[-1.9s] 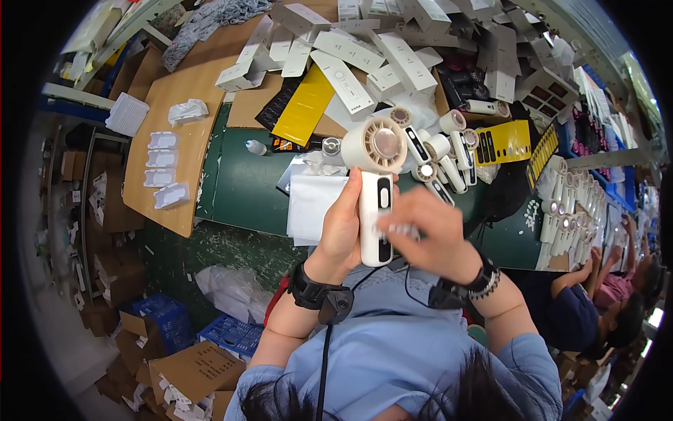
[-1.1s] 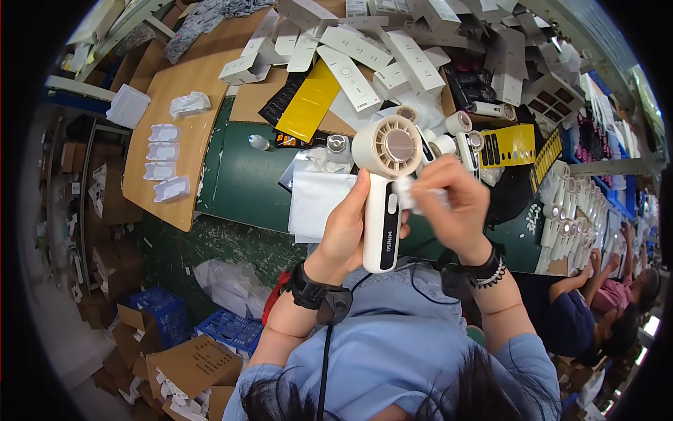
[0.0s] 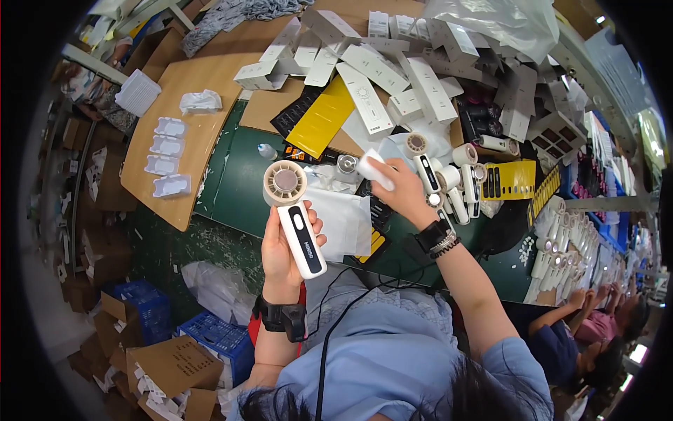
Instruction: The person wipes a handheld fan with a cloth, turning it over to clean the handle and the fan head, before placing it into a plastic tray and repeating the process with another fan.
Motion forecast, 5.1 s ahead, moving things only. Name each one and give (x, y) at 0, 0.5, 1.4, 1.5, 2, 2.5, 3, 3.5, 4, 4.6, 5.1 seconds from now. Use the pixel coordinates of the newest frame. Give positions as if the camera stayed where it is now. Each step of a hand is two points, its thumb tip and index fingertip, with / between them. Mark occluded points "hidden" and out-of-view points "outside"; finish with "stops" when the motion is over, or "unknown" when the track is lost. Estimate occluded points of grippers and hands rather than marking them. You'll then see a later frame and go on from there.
white handheld fan: (294, 217) (309, 202) (358, 209) (364, 212) (356, 201) (345, 194) (341, 188) (332, 191) (327, 186) (321, 187) (330, 183)
white sponge block: (375, 169) (329, 190) (281, 254) (299, 268) (320, 254) (359, 196) (247, 227) (307, 178) (342, 179) (314, 189) (404, 168)
left hand: (274, 206)/(310, 203) (280, 192)/(322, 187) (334, 191)/(373, 194) (338, 184)/(378, 189) (329, 178)/(374, 190) (309, 173)/(368, 182) (306, 171)/(354, 182) (303, 171)/(348, 183) (294, 173)/(341, 183) (287, 172)/(336, 179) (296, 161)/(348, 174)
right hand: (374, 184)/(375, 162) (378, 196)/(366, 167) (387, 266)/(356, 256) (386, 270)/(354, 261) (396, 267)/(364, 258) (415, 217)/(391, 186) (375, 256)/(343, 238) (374, 254)/(349, 232) (369, 254)/(345, 233) (367, 260)/(340, 241) (437, 212)/(423, 169)

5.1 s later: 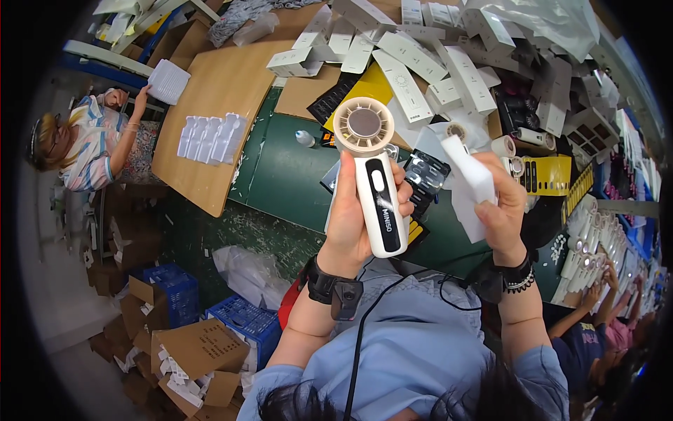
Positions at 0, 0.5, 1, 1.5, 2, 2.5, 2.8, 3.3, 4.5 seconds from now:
white handheld fan: (374, 175) (388, 180) (373, 179) (361, 186) (362, 190) (373, 187) (378, 186) (376, 189) (361, 180)
small white cloth: (469, 217) (483, 227) (464, 206) (453, 194) (445, 185) (381, 171) (369, 194) (402, 256) (440, 202)
white sponge block: (469, 169) (505, 205) (398, 299) (424, 209) (452, 186) (452, 186) (452, 186) (452, 186) (436, 166)
left hand: (340, 151)/(394, 165) (353, 159)/(407, 170) (348, 162)/(392, 168) (327, 167)/(394, 176) (333, 171)/(395, 183) (345, 166)/(398, 172) (347, 170)/(396, 174) (348, 168)/(413, 163) (333, 164)/(384, 159)
right hand: (480, 208)/(468, 164) (462, 234)/(449, 191) (419, 273)/(389, 262) (424, 219)/(419, 194) (446, 186)/(448, 168) (402, 213)/(382, 215) (395, 240)/(367, 244) (431, 253)/(418, 258) (433, 186)/(440, 163)

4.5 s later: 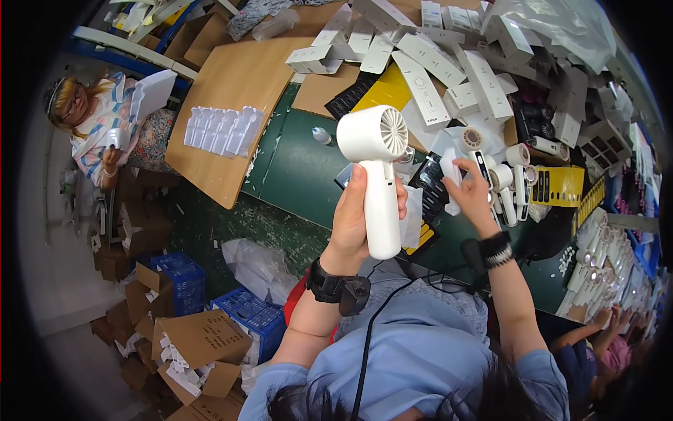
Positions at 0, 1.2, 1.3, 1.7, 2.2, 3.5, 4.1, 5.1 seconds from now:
white handheld fan: (377, 179) (388, 181) (391, 167) (390, 178) (415, 174) (391, 164) (368, 178) (384, 173)
small white cloth: (453, 205) hidden hidden hidden (489, 262) hidden hidden hidden
white sponge block: (451, 169) (405, 254) (407, 205) (410, 251) (487, 201) (437, 211) (426, 242) (450, 174)
left hand: (350, 161)/(401, 159) (361, 151)/(408, 154) (361, 148)/(408, 149) (364, 149)/(415, 151) (384, 146)/(443, 148) (347, 146)/(409, 142) (317, 168)/(382, 141) (341, 150)/(405, 152)
right hand: (447, 189)/(455, 166) (414, 247)/(394, 231) (413, 243)/(395, 226) (420, 246)/(401, 228) (487, 225)/(481, 192) (434, 259)/(422, 239) (431, 258)/(421, 237) (444, 188)/(449, 168)

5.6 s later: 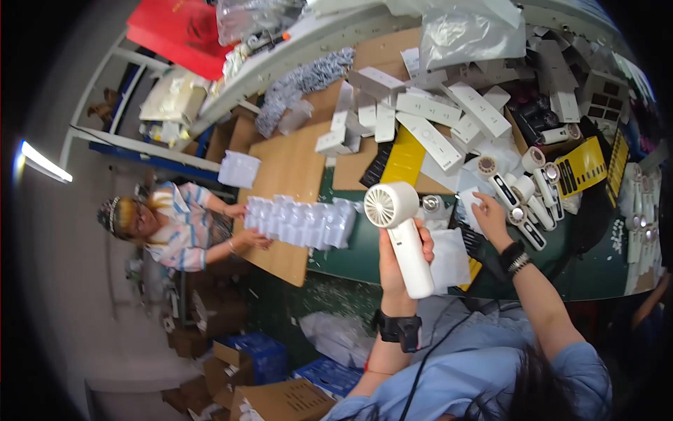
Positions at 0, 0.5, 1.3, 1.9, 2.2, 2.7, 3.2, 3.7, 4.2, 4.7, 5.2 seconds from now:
white handheld fan: (403, 236) (433, 237) (379, 275) (373, 271) (367, 257) (376, 253) (384, 253) (387, 252) (390, 245) (390, 253) (396, 259)
small white cloth: hidden hidden (421, 207) (431, 208) (428, 197) (379, 294) (402, 325) (383, 286) (380, 264) (385, 255) (418, 304)
white sponge block: (472, 207) (454, 227) hidden hidden hidden (454, 213) stops
left hand: (380, 227)/(418, 224) (408, 229)/(436, 215) (360, 273)/(386, 264) (353, 269)/(377, 260) (346, 253)/(376, 246) (347, 249)/(384, 238) (356, 252)/(392, 242) (363, 247)/(398, 240) (364, 241)/(394, 227) (364, 253)/(386, 236) (375, 255)/(399, 241)
right hand: (473, 207)/(475, 196) (469, 225)/(463, 206) (432, 213)/(425, 211) (438, 209)/(432, 204) (434, 205)/(429, 200) (404, 281)/(381, 287) (423, 307)/(406, 317) (411, 276)/(387, 281) (412, 255)/(386, 263) (409, 247)/(384, 252) (445, 306)/(417, 314)

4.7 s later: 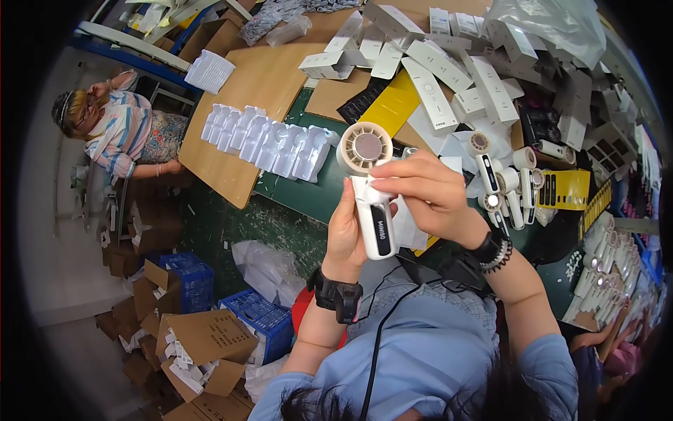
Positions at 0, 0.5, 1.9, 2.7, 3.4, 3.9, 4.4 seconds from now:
white handheld fan: (370, 192) (372, 200) (377, 230) (378, 237) (410, 245) (375, 240) (372, 238)
small white cloth: (373, 191) (387, 260) (406, 196) (404, 209) (399, 192) (463, 178) (482, 210)
left hand: (339, 183)/(371, 170) (348, 189)/(381, 181) (375, 261)/(410, 232) (369, 265)/(413, 243) (419, 279)/(434, 253) (347, 276)/(413, 263) (363, 263)/(400, 255)
right hand: (402, 190)/(376, 186) (415, 270)/(387, 271) (401, 203)/(401, 192) (408, 215)/(408, 208) (397, 195)/(402, 195) (471, 166)/(464, 158) (479, 197)/(477, 193)

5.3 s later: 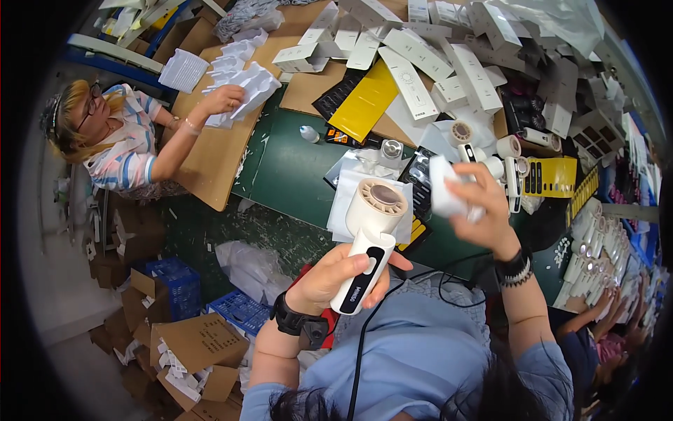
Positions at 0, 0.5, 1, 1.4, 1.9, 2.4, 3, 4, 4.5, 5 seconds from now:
white handheld fan: (371, 242) (386, 251) (381, 252) (373, 242) (382, 255) (367, 249) (388, 268) (391, 256) (404, 260) (404, 254)
small white cloth: (474, 212) (460, 229) (473, 227) (470, 210) hidden hidden (472, 165) (427, 250) (403, 230) (405, 224)
white sponge block: (446, 187) (431, 220) (446, 222) (442, 206) (429, 201) (432, 203) (442, 140) (437, 177) stops
left hand: (361, 249)/(403, 264) (387, 266)/(411, 279) (379, 269)/(410, 285) (372, 256)/(404, 275) (389, 268)/(408, 287) (375, 274)/(393, 285) (393, 292)/(407, 297) (394, 290)/(410, 287) (409, 290)/(407, 289) (406, 283)/(398, 289)
right hand: (452, 211)/(441, 180) (436, 239)/(413, 228) (447, 239)/(428, 230) (452, 226)/(430, 218) (447, 237)/(416, 235) (439, 245)/(412, 238) (450, 177)/(431, 155) (429, 252)/(422, 236) (401, 237)/(379, 225) (412, 220)/(378, 207)

